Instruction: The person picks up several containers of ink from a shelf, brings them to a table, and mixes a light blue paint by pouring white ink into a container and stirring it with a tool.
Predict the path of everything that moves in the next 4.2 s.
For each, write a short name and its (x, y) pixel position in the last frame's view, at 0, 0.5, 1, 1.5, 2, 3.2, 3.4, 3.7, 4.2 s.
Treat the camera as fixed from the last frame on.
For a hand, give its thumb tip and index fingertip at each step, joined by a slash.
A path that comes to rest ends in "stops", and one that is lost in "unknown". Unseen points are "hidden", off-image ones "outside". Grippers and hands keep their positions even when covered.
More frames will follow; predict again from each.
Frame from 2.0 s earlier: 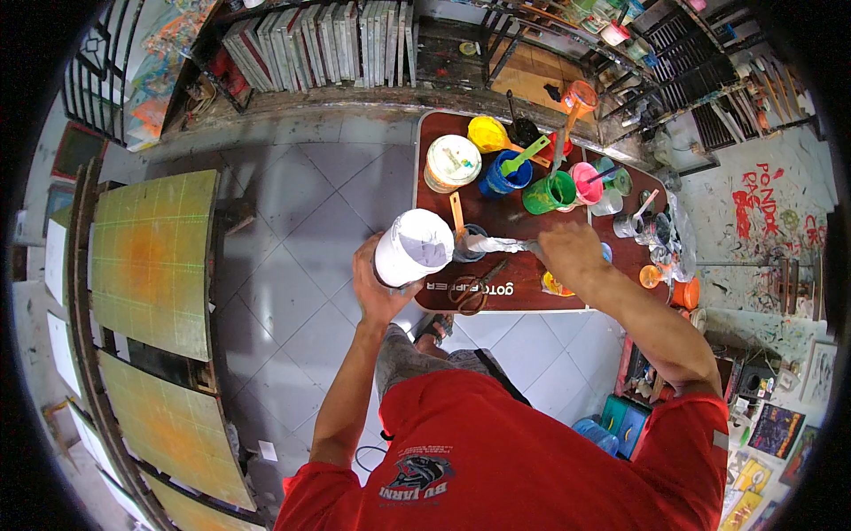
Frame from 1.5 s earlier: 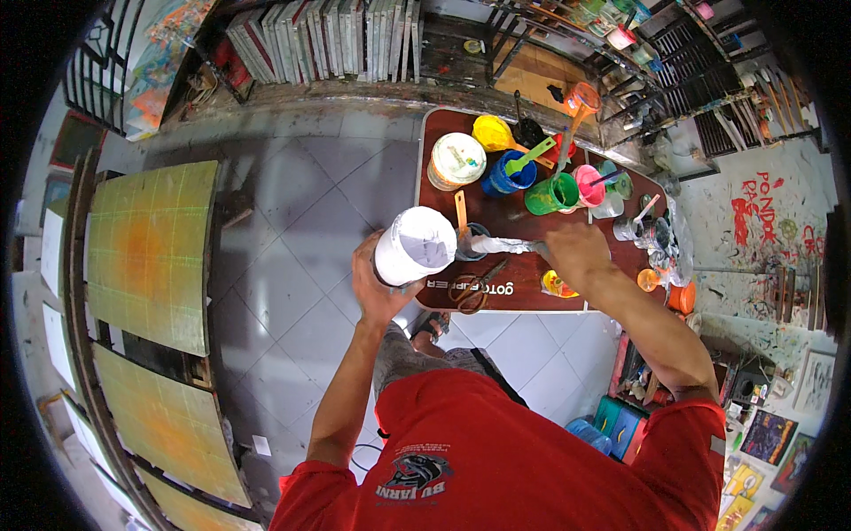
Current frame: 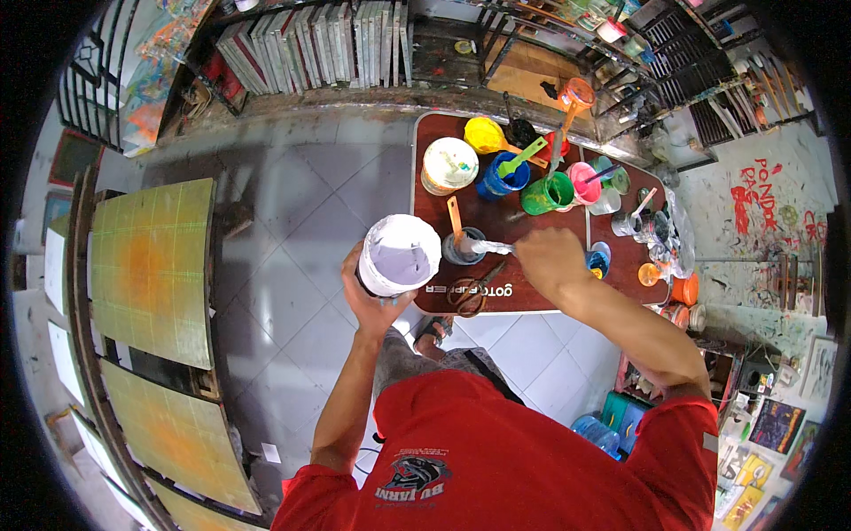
right hand: (534, 257)/(535, 259) (535, 263)/(536, 263) (530, 262)/(533, 264) (533, 265)/(534, 267) (543, 268)/(545, 269) (536, 273)/(539, 276) (535, 276)/(539, 279) (529, 267)/(532, 269) (525, 267)/(528, 268)

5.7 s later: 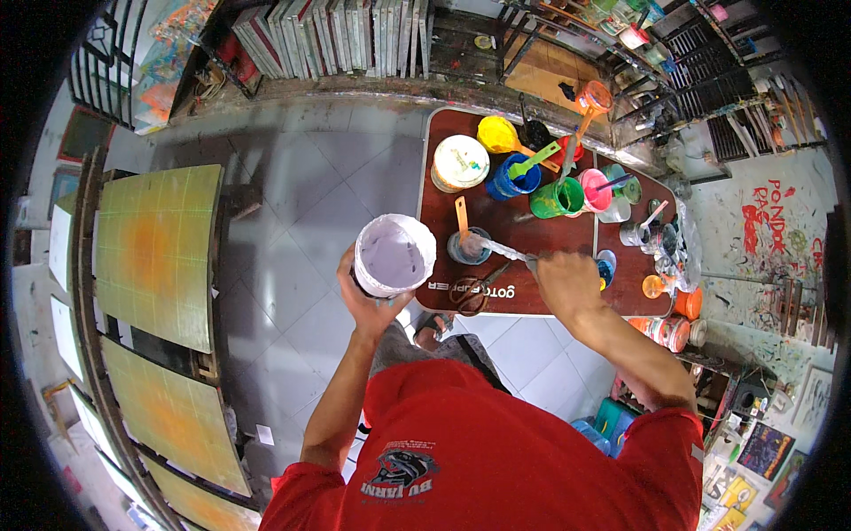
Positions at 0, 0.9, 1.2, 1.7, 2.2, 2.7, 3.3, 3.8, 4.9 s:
white ink tub: (394, 255) (411, 258) (418, 256) (474, 274) (388, 140) (450, 104) (467, 110) stops
long metal palette knife: (520, 256) (530, 289) (537, 284) (567, 293) (429, 70) (478, 60) (502, 79) stops
clear mixing cup of blue ink: (469, 246) (469, 246) (469, 246) (469, 246) (469, 246) (469, 246) (469, 246) (469, 246) (472, 276)
orange spatula: (463, 222) (463, 222) (463, 222) (463, 222) (463, 222) (463, 222) (463, 222) (463, 222) (555, 306)
left hand: (412, 285)/(356, 249) (421, 284)/(373, 248) (422, 279)/(387, 245) (467, 290)/(441, 244) (405, 181)/(365, 147) (451, 132)/(430, 106) (417, 149)/(404, 115) (453, 277)/(440, 248) (449, 234)/(486, 244)
right hand: (547, 273)/(550, 276) (557, 307)/(544, 317) (570, 311)/(555, 330) (582, 293)/(591, 290) (589, 215)/(597, 204) (487, 397)/(499, 396) (512, 359)/(526, 349) (439, 245)/(437, 232) (559, 345)/(563, 335)

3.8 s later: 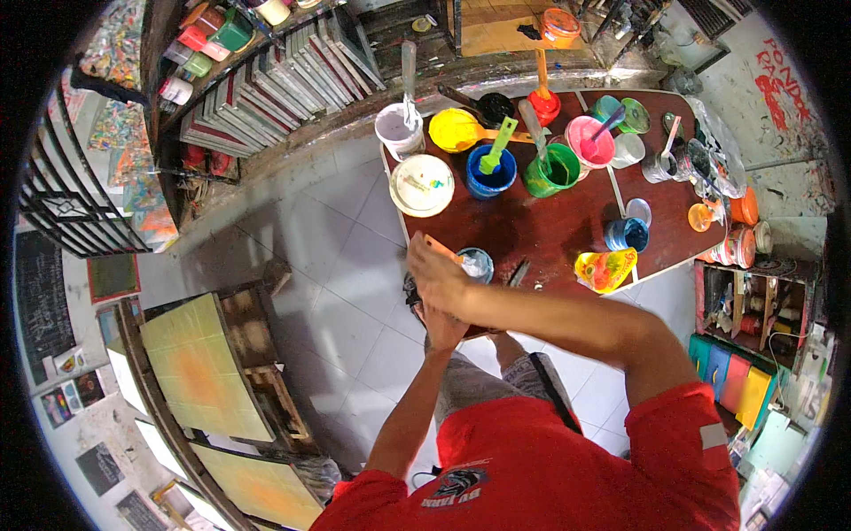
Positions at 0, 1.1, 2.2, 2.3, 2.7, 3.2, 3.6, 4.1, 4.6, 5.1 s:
clear mixing cup of blue ink: (473, 267) (463, 325) (689, 410) (693, 401) (706, 393) (745, 321) (748, 268) (742, 253) (747, 248) (758, 246)
orange spatula: (448, 252) (500, 403) (734, 461) (730, 465) (761, 429) (802, 346) (809, 288) (794, 269) (816, 273) (814, 274)
left hand: (470, 301)/(446, 277) (420, 291)/(467, 281) (693, 394)/(692, 387) (696, 390)/(696, 377) (714, 362)/(712, 367) (746, 300)/(742, 298) (740, 241)/(746, 248) (731, 226)/(738, 231) (737, 230)/(741, 225) (748, 235)/(751, 227)
right hand: (434, 285)/(429, 271) (546, 410)/(550, 398) (732, 452)/(710, 454) (732, 454)/(711, 457) (748, 439)/(730, 435) (792, 364)/(775, 367) (795, 299)/(787, 304) (776, 288)/(773, 284) (807, 271)/(797, 273) (806, 271)/(799, 277)

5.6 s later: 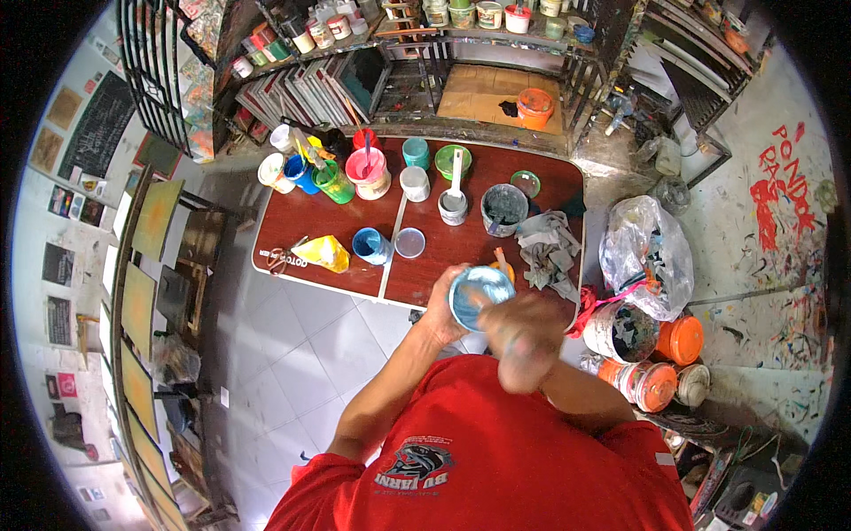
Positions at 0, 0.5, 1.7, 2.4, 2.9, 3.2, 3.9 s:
clear mixing cup of blue ink: (480, 299) (442, 293) (428, 281) (437, 296) (433, 304) (438, 289) (437, 292)
orange spatula: (485, 305) (446, 273) (389, 284) (446, 295) (416, 300) (415, 300) (416, 313)
left hand: (449, 261)/(477, 264) (424, 255)/(454, 264) (404, 244)/(433, 256) (409, 256)/(438, 264) (411, 264)/(439, 268) (410, 259)/(436, 269) (413, 265)/(444, 269)
right hand: (515, 348)/(511, 357) (467, 291)/(467, 311) (395, 321)/(407, 333) (417, 333)/(428, 329) (428, 343)/(422, 349) (415, 335)/(430, 325) (440, 306)/(447, 319)

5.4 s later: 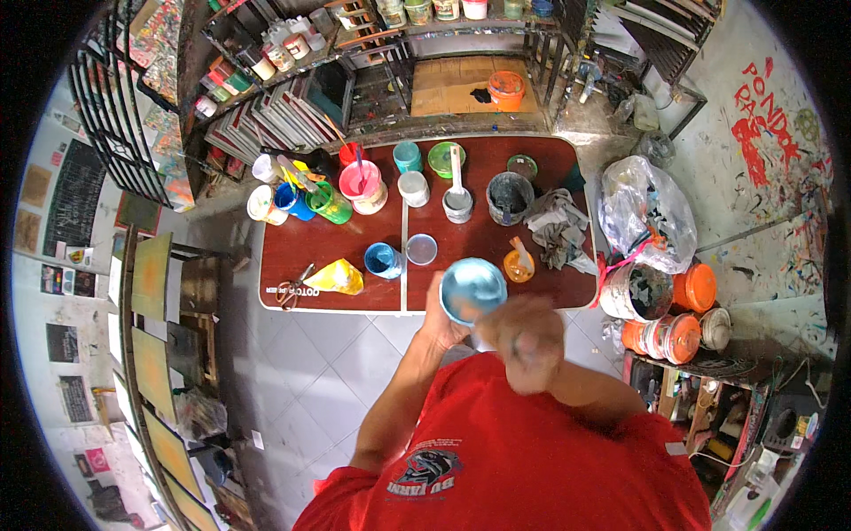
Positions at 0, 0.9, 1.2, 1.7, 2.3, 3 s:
orange spatula: (475, 316) (477, 317) (481, 316) (463, 320) (495, 311) (480, 314)
right hand: (492, 349)/(487, 328) (497, 357)/(495, 346) (490, 335)/(501, 325) (492, 320)/(504, 332) (505, 333)/(506, 326) (497, 356)/(487, 353)

